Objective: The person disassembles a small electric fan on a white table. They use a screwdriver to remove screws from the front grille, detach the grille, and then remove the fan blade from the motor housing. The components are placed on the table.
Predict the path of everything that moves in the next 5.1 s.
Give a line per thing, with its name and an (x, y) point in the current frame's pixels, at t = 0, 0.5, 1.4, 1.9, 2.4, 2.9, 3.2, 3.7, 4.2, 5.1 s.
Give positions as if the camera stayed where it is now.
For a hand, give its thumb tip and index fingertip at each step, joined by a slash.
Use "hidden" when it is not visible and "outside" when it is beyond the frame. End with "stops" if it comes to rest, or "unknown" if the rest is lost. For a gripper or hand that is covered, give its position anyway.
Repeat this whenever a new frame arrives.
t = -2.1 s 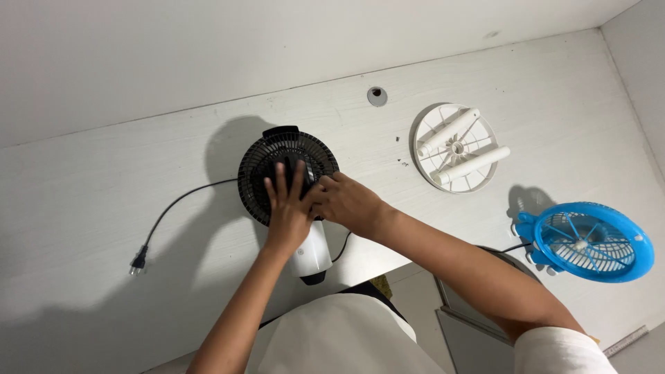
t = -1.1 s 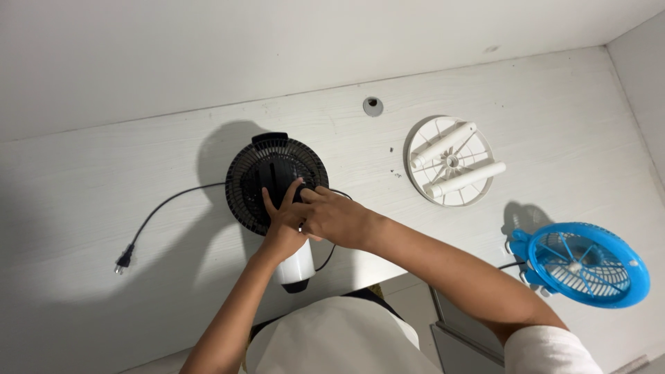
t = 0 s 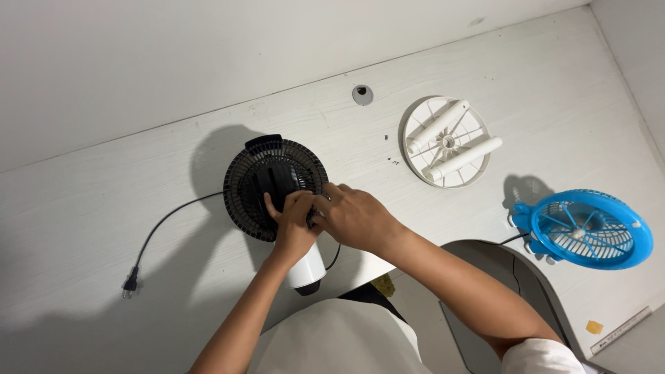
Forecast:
screwdriver with flag-patterned handle: (315, 215) (316, 217) (308, 219) (309, 216) (310, 216) (309, 216) (312, 215) (316, 215) (329, 208) (413, 197)
left hand: (326, 220)/(321, 203) (327, 223)/(319, 205) (323, 227)/(318, 204) (325, 223)/(318, 207) (326, 224)/(316, 207) (325, 223)/(316, 206) (322, 222)/(318, 208) (319, 223)/(316, 207) (311, 217)/(319, 204) (331, 209)/(342, 208)
right hand: (319, 223)/(318, 203) (321, 229)/(312, 206) (322, 226)/(302, 216) (321, 228)/(306, 214) (323, 226)/(303, 214) (316, 228)/(307, 204) (323, 228)/(305, 206) (324, 227)/(311, 203) (334, 219)/(328, 196) (452, 185)/(451, 172)

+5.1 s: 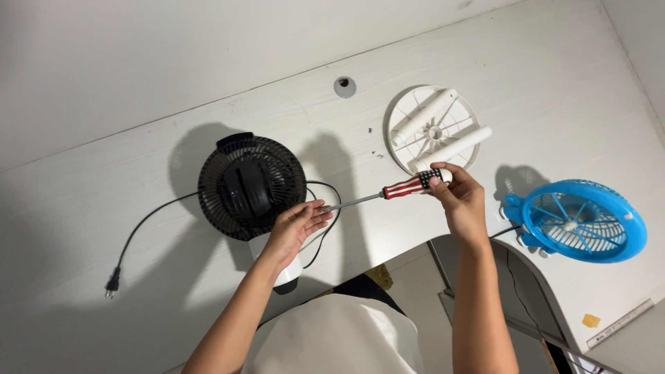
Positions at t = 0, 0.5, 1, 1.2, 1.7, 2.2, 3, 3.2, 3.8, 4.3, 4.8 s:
black fan with white stem: (253, 201) (253, 201) (253, 201) (253, 201) (253, 201) (253, 201) (251, 208) (247, 207) (244, 204) stops
screwdriver with flag-patterned handle: (393, 191) (420, 212) (432, 224) (430, 226) (419, 219) (406, 216) (367, 203) (355, 210) (321, 211) (296, 206) hidden
small metal screw: (325, 209) (360, 210) (380, 201) (378, 188) (372, 156) (372, 156) (372, 156) (372, 156) (372, 156) hidden hidden
left hand: (310, 206)/(323, 203) (354, 213)/(356, 206) (374, 202)/(374, 196) (372, 190)/(371, 185) (368, 177)/(364, 174) (348, 190)/(347, 182) (289, 215)/(259, 172) (282, 226)/(263, 175) (283, 224)/(266, 173) stops
right hand: (432, 178)/(432, 165) (464, 210)/(460, 202) (475, 232)/(466, 227) (467, 234)/(454, 235) (445, 240)/(430, 239) (432, 236)/(419, 233) (400, 197)/(393, 195) (383, 204)/(378, 201) (315, 215)/(336, 211) (299, 218)/(303, 206) (277, 212)/(282, 170)

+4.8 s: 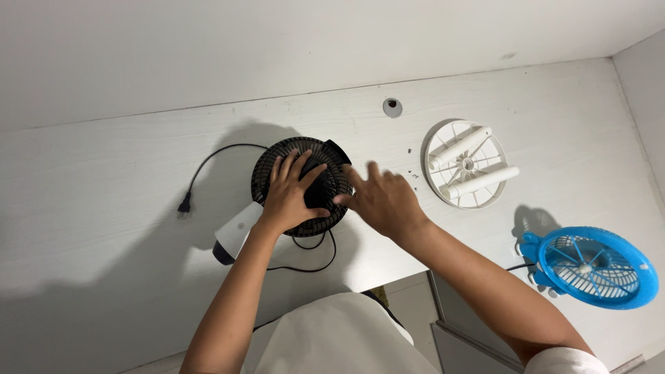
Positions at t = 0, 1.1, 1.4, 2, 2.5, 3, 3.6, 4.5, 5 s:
screwdriver with flag-patterned handle: hidden (357, 195) (360, 203) (353, 196) (348, 205) (347, 203) (351, 205) (349, 205) (346, 197)
left hand: (331, 217)/(325, 166) (353, 205)/(344, 196) (356, 210)/(351, 200) (349, 206)/(345, 191) (353, 208)/(349, 188) (348, 212)/(347, 196) (341, 211)/(343, 199) (343, 208)/(342, 196) (349, 205)/(344, 191)
right hand: (340, 204)/(350, 166) (351, 200)/(355, 179) (382, 203)/(357, 208) (371, 202)/(351, 194) (368, 208)/(341, 206) (365, 209)/(342, 193) (376, 210)/(340, 208) (347, 216)/(339, 202) (349, 210)/(346, 183)

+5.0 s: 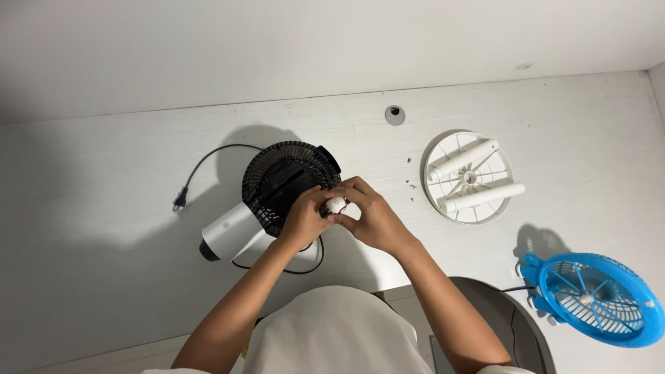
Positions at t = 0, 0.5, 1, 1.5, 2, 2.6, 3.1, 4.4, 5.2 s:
screwdriver with flag-patterned handle: (331, 207) (346, 204) (346, 218) (338, 219) (333, 220) (331, 211) (331, 211) (332, 212) (326, 210)
left hand: (338, 214)/(334, 200) (336, 216)/(338, 205) (322, 213)/(334, 204) (323, 215)/(335, 208) (335, 223)/(338, 216) (339, 216)/(341, 213) (333, 219)/(339, 210) stops
right hand: (328, 221)/(326, 195) (345, 214)/(344, 188) (348, 226)/(360, 207) (326, 225)/(346, 210) (342, 233)/(328, 213) (313, 224)/(327, 198) (324, 223)/(330, 197) stops

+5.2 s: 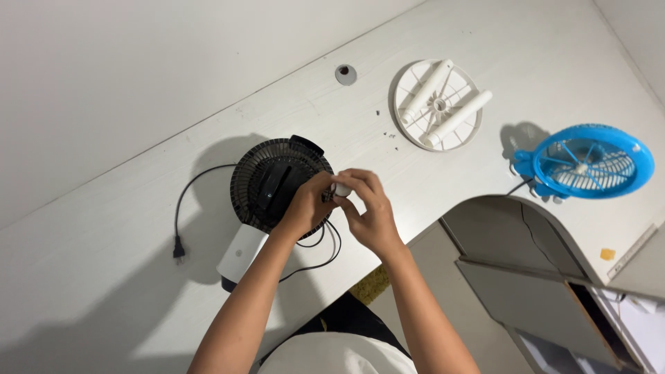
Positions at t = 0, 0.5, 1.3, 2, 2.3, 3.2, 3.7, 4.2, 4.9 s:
right hand: (336, 201)/(332, 180) (336, 204)/(338, 183) (346, 204)/(335, 179) (347, 202)/(341, 173) (350, 200)/(348, 170) (359, 207)/(341, 192) (351, 210)/(345, 204) (349, 205)/(341, 184) (339, 218)/(341, 185)

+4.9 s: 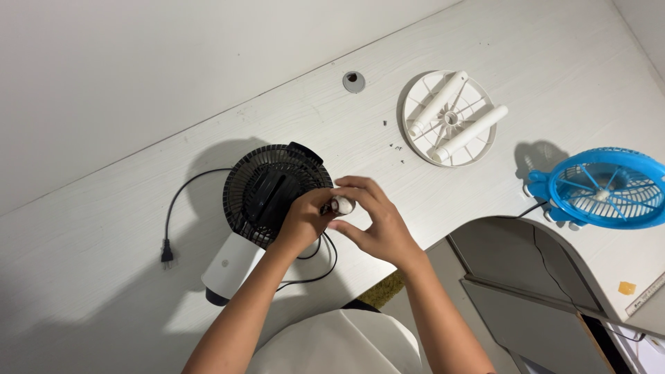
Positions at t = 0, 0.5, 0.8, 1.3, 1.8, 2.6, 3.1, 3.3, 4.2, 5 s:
black fan with white stem: (271, 208) (269, 205) (271, 207) (268, 208) (269, 205) (272, 210) (272, 210) (273, 210) (274, 219) (280, 221)
screwdriver with flag-patterned handle: (337, 206) (339, 203) (338, 203) (339, 209) (341, 203) (404, 187) (378, 211) (374, 212) (367, 213) (367, 213)
left hand: (338, 209)/(337, 200) (339, 206)/(334, 197) (340, 207)/(335, 196) (334, 206)/(335, 204) (335, 208)/(335, 198) (314, 196)/(318, 189) (227, 183)/(215, 174) (231, 193)/(222, 185) (217, 194)/(228, 190) (218, 202)/(230, 191)
right hand: (331, 228)/(335, 193) (332, 213)/(337, 185) (333, 214)/(336, 183) (329, 224)/(332, 197) (329, 223)/(337, 187) (439, 186)/(445, 184) (382, 233)/(387, 227) (372, 237)/(382, 228) (339, 195)/(329, 201) (346, 202)/(336, 194)

